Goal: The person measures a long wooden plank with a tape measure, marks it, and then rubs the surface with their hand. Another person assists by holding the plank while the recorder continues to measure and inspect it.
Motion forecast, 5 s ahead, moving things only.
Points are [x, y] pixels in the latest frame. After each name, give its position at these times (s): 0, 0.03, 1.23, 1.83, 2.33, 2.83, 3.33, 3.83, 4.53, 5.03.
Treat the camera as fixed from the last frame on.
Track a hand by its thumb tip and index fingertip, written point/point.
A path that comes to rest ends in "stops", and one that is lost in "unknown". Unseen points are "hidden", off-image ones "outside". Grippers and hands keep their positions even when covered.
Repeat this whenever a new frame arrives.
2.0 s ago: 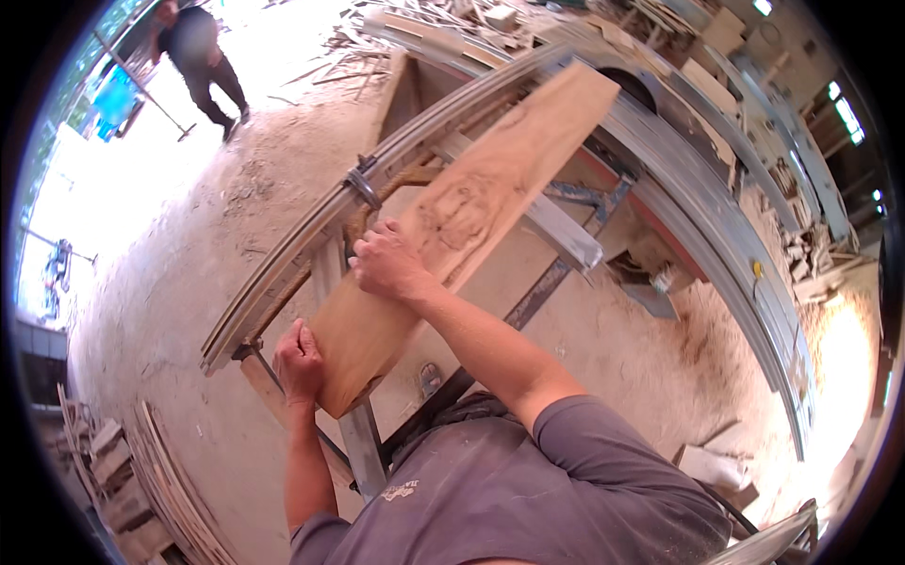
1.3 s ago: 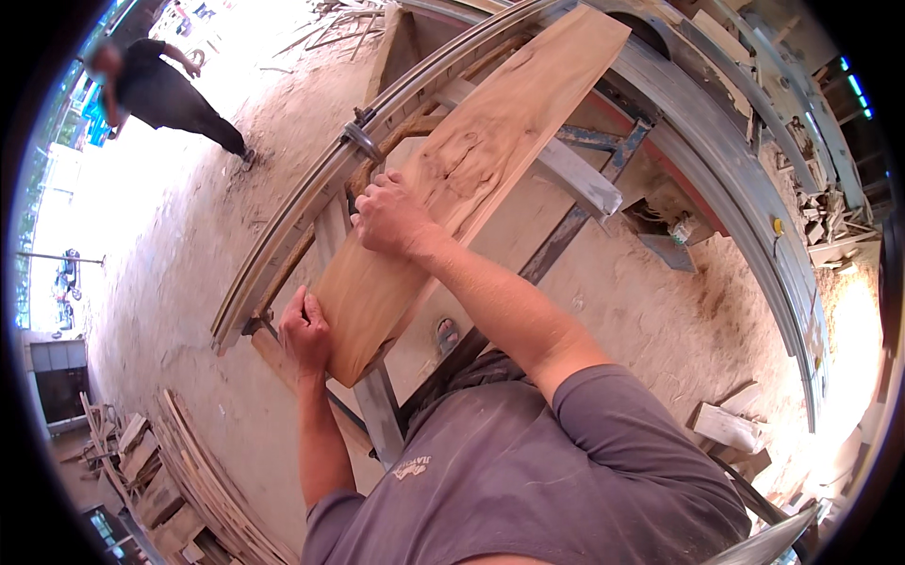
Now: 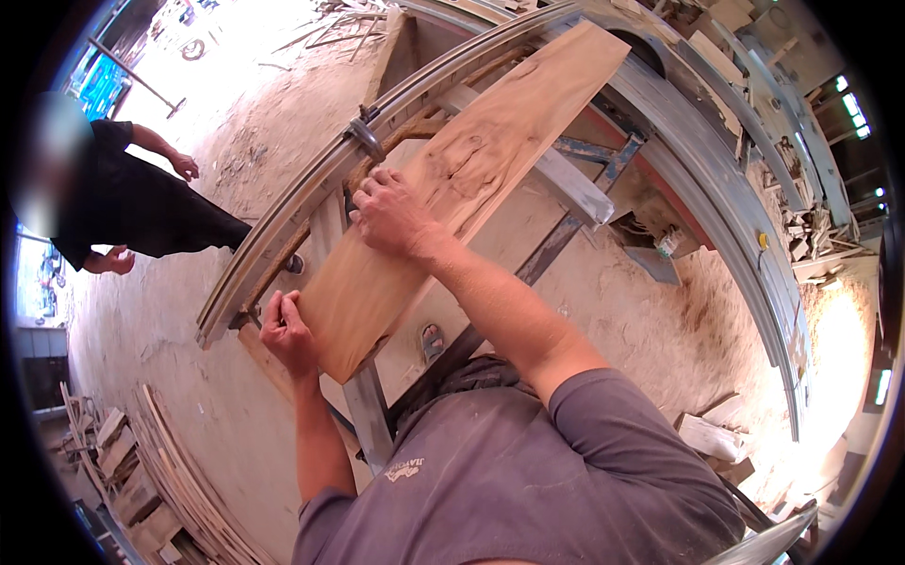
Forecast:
left hand: [283, 298]/[285, 289] [283, 298]/[283, 288] [449, 418]/[435, 403] [480, 427]/[469, 411] [484, 424]/[470, 413] [543, 433]/[527, 428] [582, 438]/[586, 431] [602, 447]/[605, 438] [591, 412]/[569, 406] [549, 461]/[539, 457]
right hand: [356, 217]/[362, 201] [355, 219]/[360, 199] [577, 370]/[570, 358] [601, 414]/[596, 402] [618, 365]/[610, 354] [681, 311]/[677, 300] [747, 269]/[752, 259] [742, 272]/[752, 263] stops

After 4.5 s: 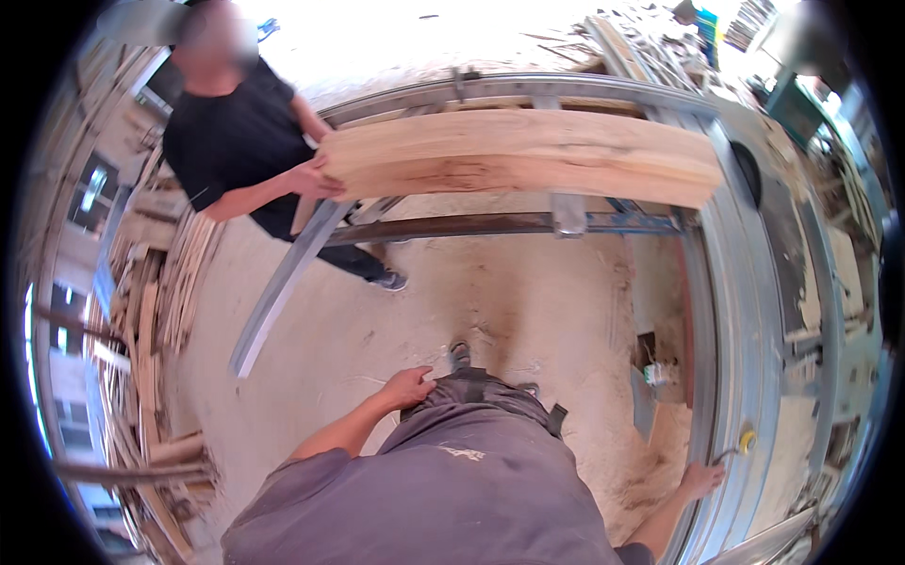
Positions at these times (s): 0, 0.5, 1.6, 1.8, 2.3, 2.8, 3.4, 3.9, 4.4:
yellow tape measure: [747, 441] [747, 441] [747, 441] [747, 441] [749, 435] [555, 305] [475, 337] [550, 404] [580, 458]
left hand: [432, 384]/[429, 370] [389, 422]/[388, 414] [427, 411]/[425, 402] [423, 393]/[415, 384] [411, 394]/[404, 381] [507, 291]/[524, 298] [459, 326]/[465, 320] [527, 398]/[526, 393] [547, 454]/[561, 448]
right hand: [701, 468]/[722, 464] [700, 477]/[722, 470] [698, 467]/[721, 476] [721, 474]/[729, 486] [742, 437]/[754, 435] [551, 326]/[551, 299] [551, 229]/[526, 197] [624, 215]/[615, 174] [623, 217]/[603, 175]

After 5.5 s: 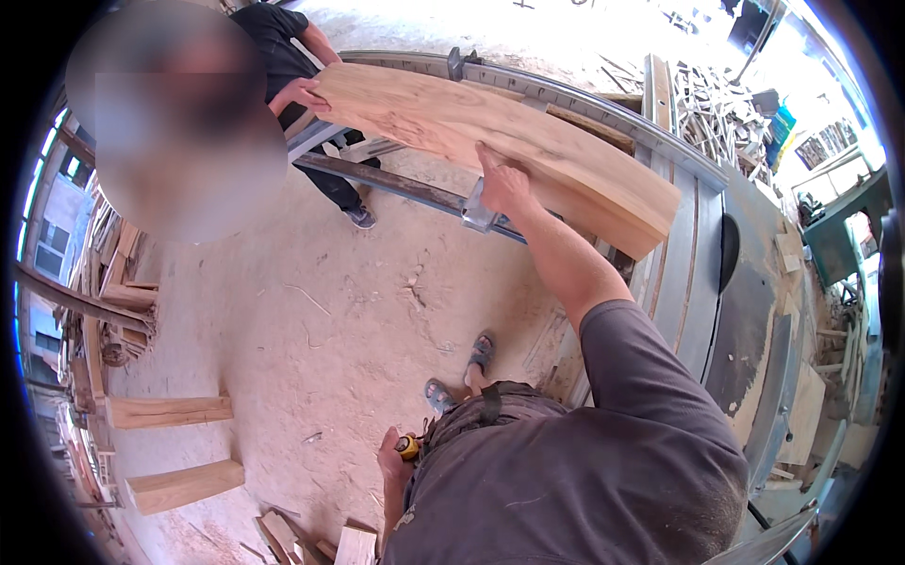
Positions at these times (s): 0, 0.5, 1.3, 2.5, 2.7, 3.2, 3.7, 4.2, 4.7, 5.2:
long thick wooden plank: [498, 136] [498, 136] [498, 136] [498, 136] [498, 136] [488, 162] [488, 161] [481, 160] stops
left hand: [390, 430]/[406, 431] [389, 418]/[401, 420] [392, 416]/[408, 422] [411, 466]/[408, 469] [421, 468]/[417, 473] [402, 456]/[401, 456] [406, 458]/[405, 464] [414, 461]/[413, 466] [409, 455]/[410, 462] [415, 458]/[410, 455]
right hand: [493, 192]/[481, 146] [570, 238]/[563, 194] [616, 268]/[651, 248] [607, 336]/[603, 318] [583, 331]/[577, 313] [618, 245]/[631, 211] [610, 247]/[632, 206] [605, 253]/[622, 217] [612, 240]/[619, 225] [618, 231]/[623, 236]

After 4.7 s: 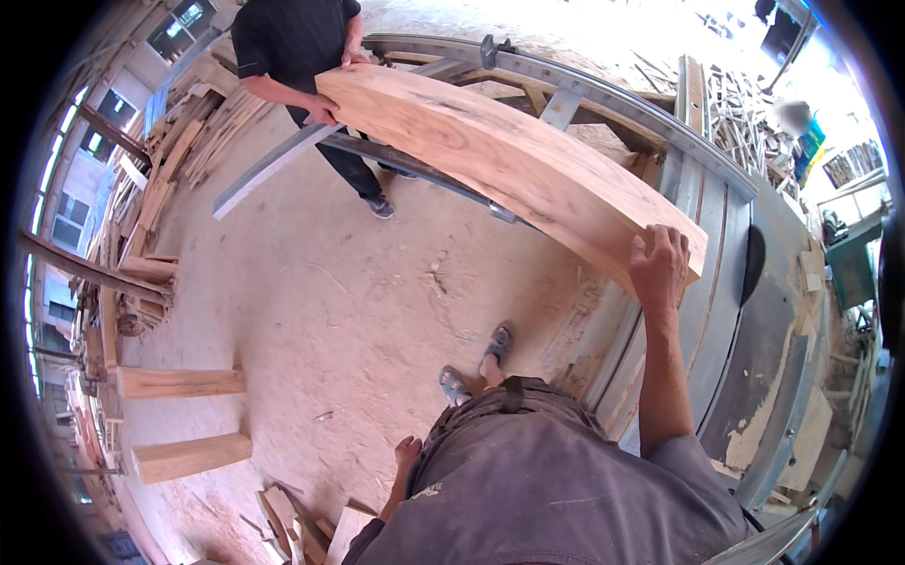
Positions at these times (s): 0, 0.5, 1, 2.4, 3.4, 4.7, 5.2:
long thick wooden plank: [515, 151] [514, 155] [514, 163] [516, 163] [502, 171] [500, 167] [496, 162]
right hand: [643, 243]/[651, 229] [649, 235]/[654, 241] [639, 253]/[642, 259] [633, 271]/[638, 268] [614, 298]/[622, 247] stops

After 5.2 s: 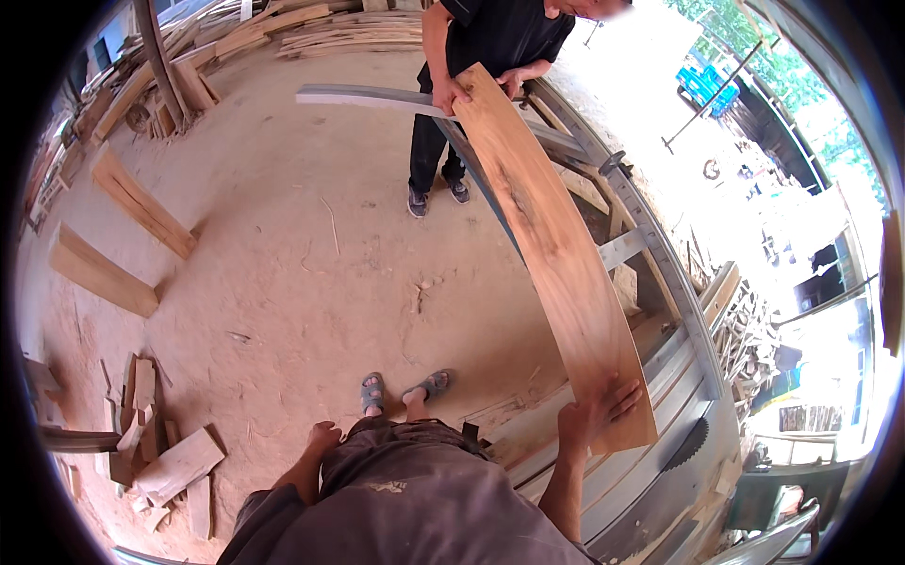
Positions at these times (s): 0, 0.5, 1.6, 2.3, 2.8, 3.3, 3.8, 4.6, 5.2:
long thick wooden plank: [557, 247] [571, 240] [573, 241] [615, 245] [611, 239] [615, 239] [595, 254] [590, 267] [585, 275]
left hand: [338, 432]/[333, 426] [345, 431]/[341, 424] [341, 435]/[335, 427] [336, 428]/[329, 423] [328, 430]/[323, 434] [337, 425]/[330, 429] [327, 427]/[322, 431] [325, 418]/[316, 411] [353, 392]/[344, 382]
right hand: [589, 409]/[619, 372] [607, 395]/[636, 361] [618, 373]/[647, 351] [672, 334]/[687, 330] [678, 330]/[691, 326] [677, 334]/[692, 329] [651, 367]/[663, 352] [624, 384]/[636, 370] [657, 402]/[668, 399]

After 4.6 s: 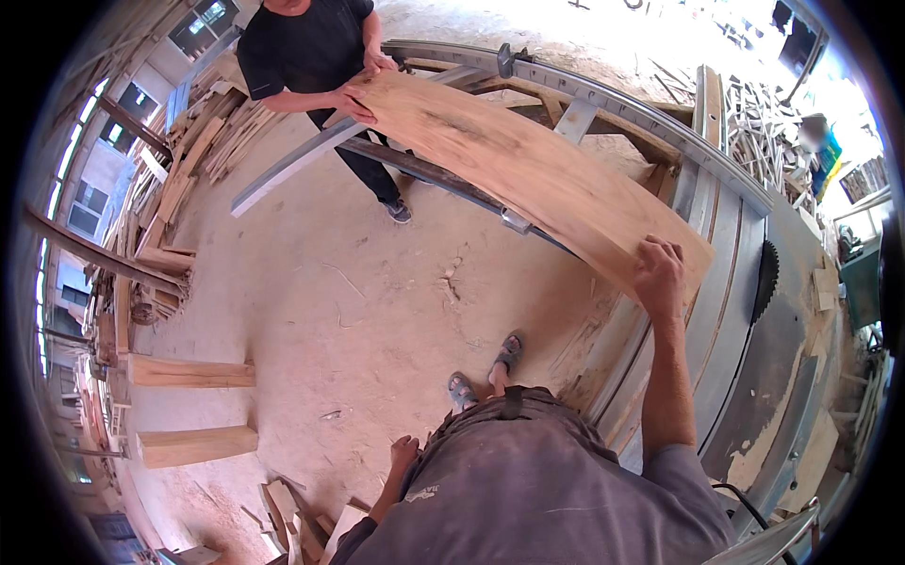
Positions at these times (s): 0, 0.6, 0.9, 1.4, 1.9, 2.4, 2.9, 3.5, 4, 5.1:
long thick wooden plank: [537, 172] [548, 180] [549, 183] [572, 191] [556, 184] [570, 177] [539, 180] [525, 166] [557, 170] [557, 170]
yellow tape measure: hidden [417, 419] [504, 298] [494, 201] [471, 197] [468, 202] [466, 208] [505, 196] [496, 248] [494, 225]
left hand: [417, 441]/[410, 438] [418, 409]/[411, 404] [505, 269]/[509, 285] [500, 156]/[506, 184] [472, 158]/[480, 176] [453, 157]/[456, 176] [461, 166]/[466, 184] [513, 182]/[508, 183] [508, 269]/[513, 223] [495, 217]/[492, 218]
right hand: [645, 265]/[648, 243] [698, 261]/[711, 248] [694, 256]/[707, 247] [694, 265]/[705, 251] [700, 265]/[710, 254] [708, 256]/[718, 254] [704, 274]/[714, 264] [722, 275]/[735, 262] [503, 245]/[509, 244] [697, 295]/[693, 295]

